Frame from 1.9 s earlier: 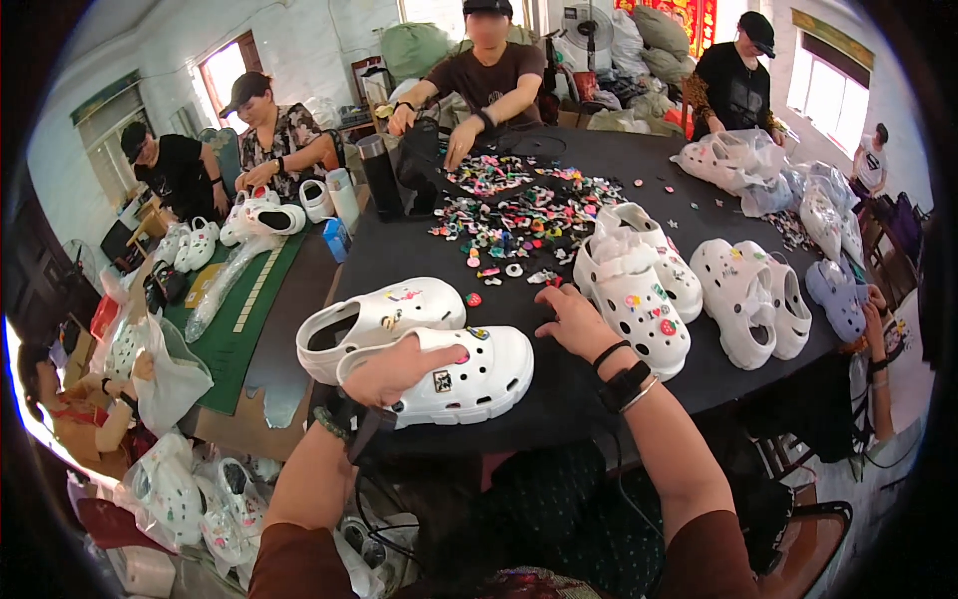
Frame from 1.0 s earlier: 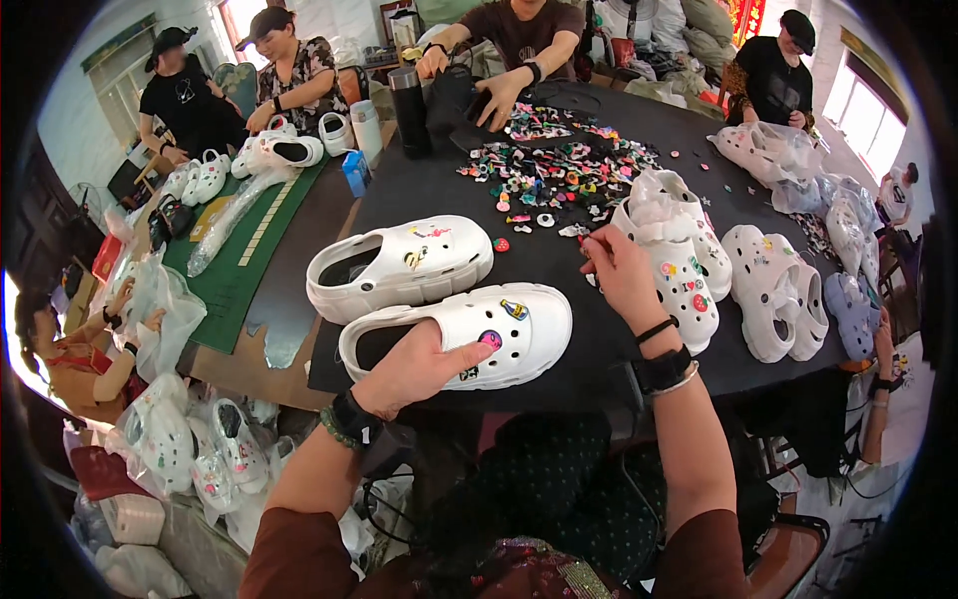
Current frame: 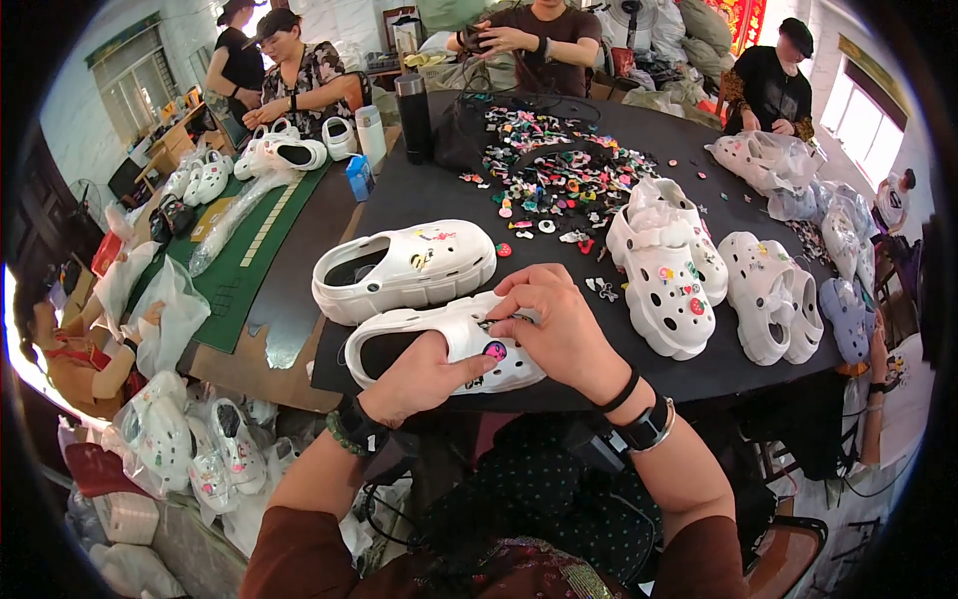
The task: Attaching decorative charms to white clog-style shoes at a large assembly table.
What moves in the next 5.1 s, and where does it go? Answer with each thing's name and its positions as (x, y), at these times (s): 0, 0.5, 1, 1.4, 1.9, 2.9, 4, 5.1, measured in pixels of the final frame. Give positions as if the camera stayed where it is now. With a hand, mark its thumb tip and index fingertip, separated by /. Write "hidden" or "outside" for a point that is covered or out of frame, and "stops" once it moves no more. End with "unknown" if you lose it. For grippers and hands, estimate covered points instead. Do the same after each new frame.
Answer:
white clog with round pink charm: (454, 344) (453, 348) (449, 354) (455, 355) (453, 361) (467, 335) (460, 336) (473, 337)
white clog with flamingo charm: (406, 268) (406, 268) (406, 268) (406, 268) (406, 268) (406, 268) (409, 260) (470, 251)
small dark shoe charm: (486, 323) (486, 343) (482, 352) (484, 355) (487, 360) (496, 306) hidden (504, 298)
left hand: (494, 361)/(495, 326) (494, 377)/(498, 332) (495, 393)/(500, 346) (491, 352)/(500, 337) (487, 371)/(489, 348) (429, 290)/(463, 304) (437, 253)/(388, 232) (462, 253)/(445, 271)
right hand: (499, 329)/(499, 320) (498, 343)/(498, 299) (493, 354)/(484, 311) (500, 351)/(496, 319) (502, 366)/(490, 335) (516, 301)/(506, 296) (512, 285)/(520, 296) (561, 290)/(563, 277)

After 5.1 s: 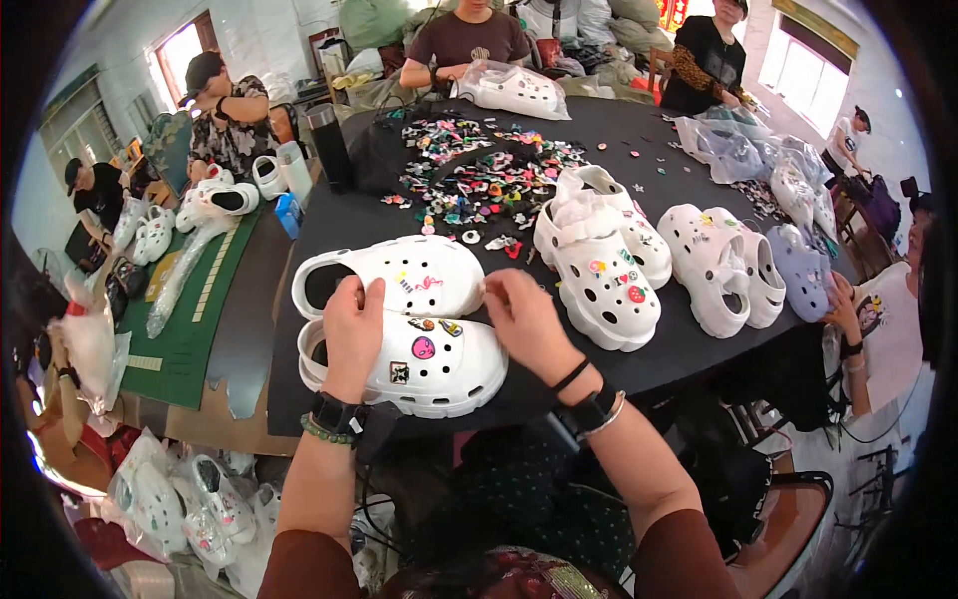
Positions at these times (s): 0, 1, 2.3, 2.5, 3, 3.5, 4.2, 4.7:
white clog with round pink charm: (407, 364) (407, 364) (407, 364) (407, 364) (407, 364) (407, 364) (403, 365) (289, 318)
white clog with flamingo charm: (392, 279) (387, 283) (374, 284) (375, 284) (378, 285) (378, 284) (378, 285) (239, 281)
small gold shoe charm: hidden (481, 234) (414, 264) (414, 267) hidden hidden (384, 262) hidden
left hand: (383, 282)/(371, 303) (389, 284)/(378, 304) (388, 288)/(378, 302) (388, 287)/(378, 300) (387, 290)/(377, 301) (376, 290)/(364, 304) (340, 343)/(336, 321) (239, 334)/(225, 333)
right hand: (491, 302)/(491, 288) (488, 236)/(485, 226) (420, 266)/(419, 256) (421, 268)/(414, 249) (415, 280)/(399, 238) (395, 276)/(398, 243) (516, 357)/(511, 342) (521, 360)/(516, 352)

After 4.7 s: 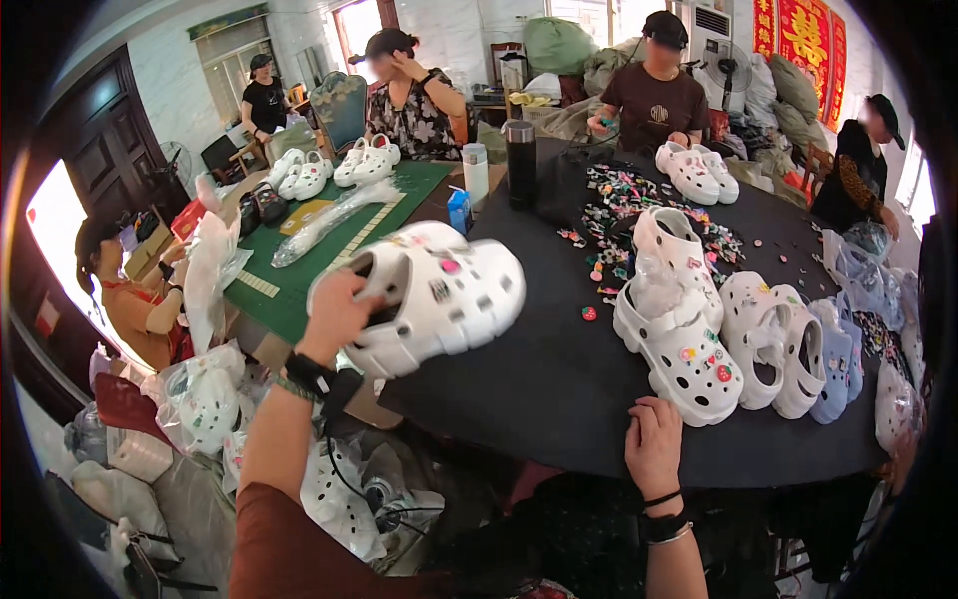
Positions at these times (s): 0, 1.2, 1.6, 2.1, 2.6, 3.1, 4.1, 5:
white clog with round pink charm: (437, 307) (338, 241) stops
white clog with flamingo charm: (397, 255) (313, 232) stops
white clog with strawberry charm: (681, 353) (692, 359) (652, 307) (651, 322) (537, 373) (513, 372) stops
white clog with pink letter charms: (680, 262) (679, 270) (670, 273) (658, 258) (548, 284) (526, 298) stops
left hand: (380, 302)/(365, 296) (680, 302)/(680, 259) (653, 243)/(664, 208) (653, 253)/(635, 235) (522, 293)/(504, 276) (503, 305)/(491, 295) (509, 301)/(499, 294) (514, 300)/(506, 298)
right hand: (636, 421)/(635, 412) (617, 424)/(622, 413) (612, 426)/(619, 415) (610, 427)/(616, 415) (619, 424)/(624, 414) (630, 422)/(631, 413) outside outside

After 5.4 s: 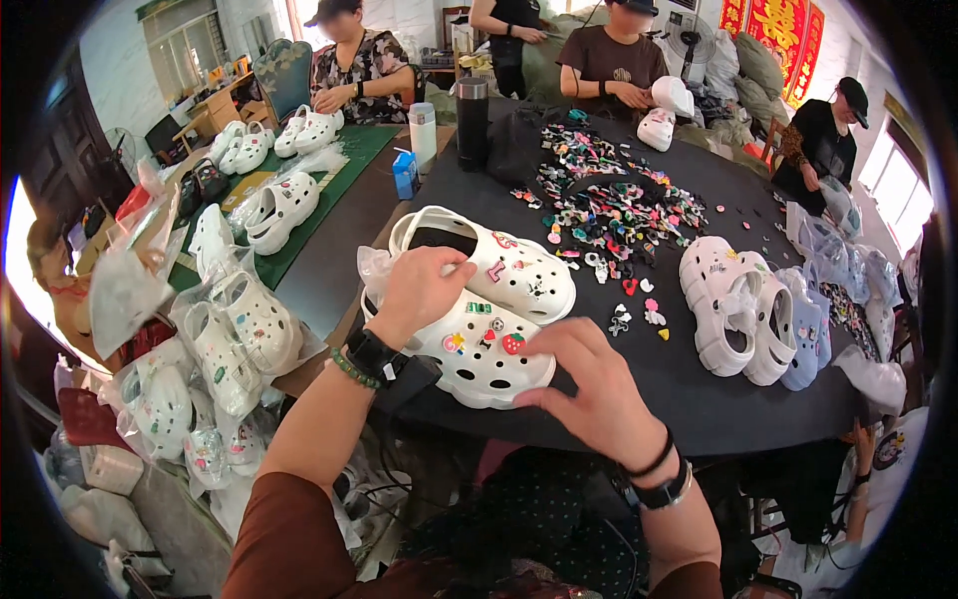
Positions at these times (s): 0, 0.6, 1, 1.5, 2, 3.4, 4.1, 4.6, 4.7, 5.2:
right hand: (524, 403)/(530, 359) (486, 364)/(496, 323) (486, 350)/(493, 329) (494, 334)/(495, 325) (506, 326)/(506, 317) (535, 309)/(539, 286) (539, 280)/(548, 282) (530, 302)/(548, 277) (524, 301)/(549, 273) (528, 286)/(538, 280)

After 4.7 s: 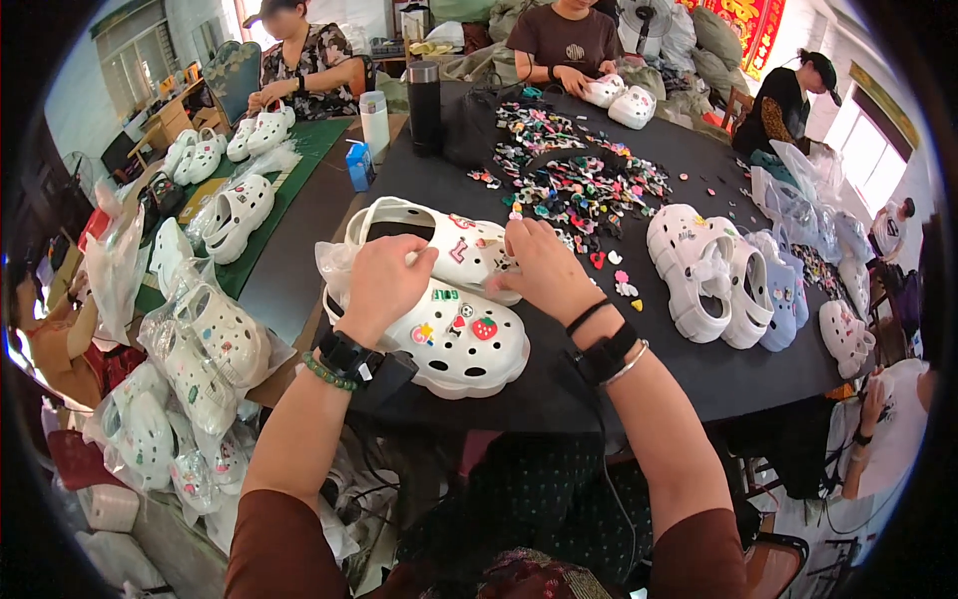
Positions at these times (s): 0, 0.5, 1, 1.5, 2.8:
right hand: (492, 284)/(515, 254) (494, 268)/(504, 261) (497, 261)/(507, 260) (523, 282)/(533, 267) (479, 330)/(481, 320)

